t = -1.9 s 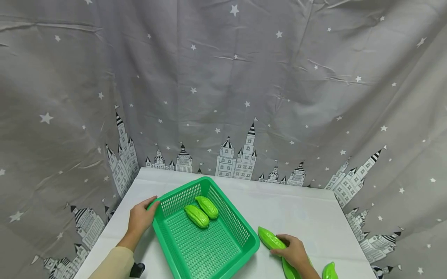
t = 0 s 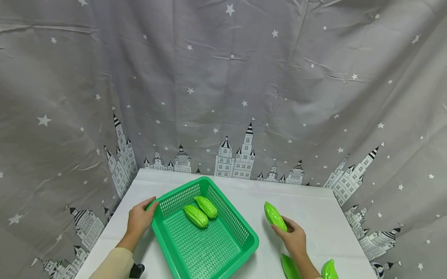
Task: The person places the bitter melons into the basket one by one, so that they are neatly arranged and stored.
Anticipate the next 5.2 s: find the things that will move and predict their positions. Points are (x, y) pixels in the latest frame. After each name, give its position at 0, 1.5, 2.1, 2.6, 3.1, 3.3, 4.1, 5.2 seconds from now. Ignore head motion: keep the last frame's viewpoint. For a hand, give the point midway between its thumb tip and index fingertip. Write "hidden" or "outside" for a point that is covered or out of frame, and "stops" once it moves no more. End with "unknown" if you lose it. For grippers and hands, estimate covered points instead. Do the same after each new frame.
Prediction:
green bitter melon: (275, 219) (266, 211) (258, 204) (248, 198) (234, 195) (228, 194) (206, 194) (187, 207)
right hand: (268, 220) (259, 212) (250, 206) (240, 200) (226, 196) (220, 196) (198, 196) (179, 207)

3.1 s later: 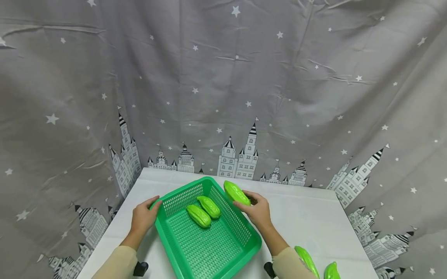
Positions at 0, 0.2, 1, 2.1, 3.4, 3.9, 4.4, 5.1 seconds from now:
green bitter melon: (237, 195) (232, 194) (209, 194) (190, 206) (186, 220) (185, 222) (190, 224) (190, 224)
right hand: (229, 196) (224, 195) (202, 195) (182, 207) (178, 223) (179, 227) (181, 199) (202, 184)

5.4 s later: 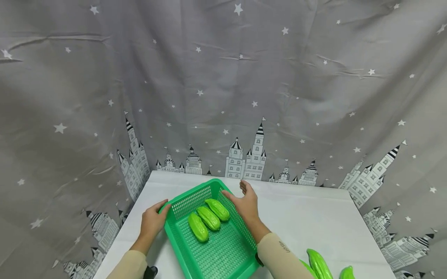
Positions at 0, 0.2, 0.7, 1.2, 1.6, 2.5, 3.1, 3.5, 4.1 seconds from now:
green bitter melon: (347, 274) (347, 274) (347, 274) (347, 274) (347, 274) (347, 274) (347, 274) (347, 274) outside
right hand: (224, 184) (230, 185) (245, 189) (256, 195) (269, 204) (301, 225) (332, 251) (339, 266) outside

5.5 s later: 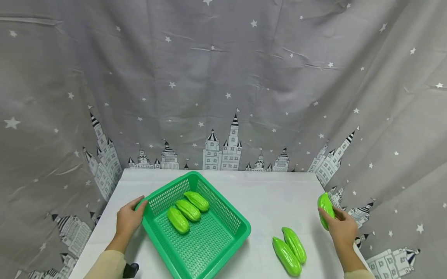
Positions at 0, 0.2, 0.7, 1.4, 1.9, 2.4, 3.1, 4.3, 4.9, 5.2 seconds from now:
green bitter melon: (326, 212) (319, 201) (290, 186) (250, 180) (224, 182) (195, 184) (172, 195) (165, 224) (161, 226) (161, 226)
right hand: (317, 207) (310, 197) (282, 182) (241, 177) (215, 180) (185, 183) (163, 194) (154, 224) (155, 231) (157, 230)

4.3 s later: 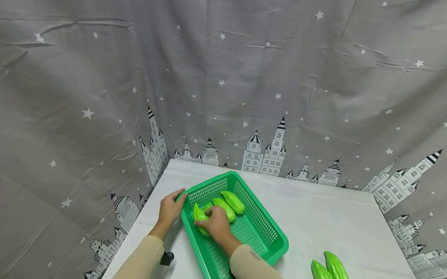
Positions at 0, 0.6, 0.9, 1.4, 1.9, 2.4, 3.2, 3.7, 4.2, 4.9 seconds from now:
right hand: (191, 217) (192, 224) (193, 224) (193, 193) (203, 187) (233, 183) (275, 194) (298, 205) (317, 220) (333, 250)

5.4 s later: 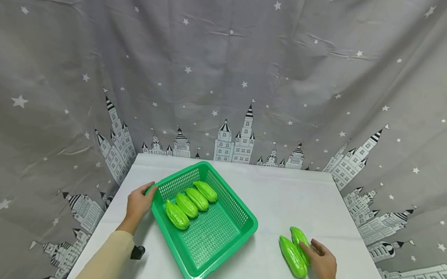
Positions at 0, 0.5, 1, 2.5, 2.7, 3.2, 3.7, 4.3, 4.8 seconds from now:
green bitter melon: (301, 244) (302, 244) (308, 227) (295, 189) (286, 186) (261, 181) (237, 183) (217, 196) (211, 199)
right hand: (297, 239) (295, 242) (302, 224) (288, 186) (281, 184) (255, 179) (231, 181) (211, 194) (207, 198)

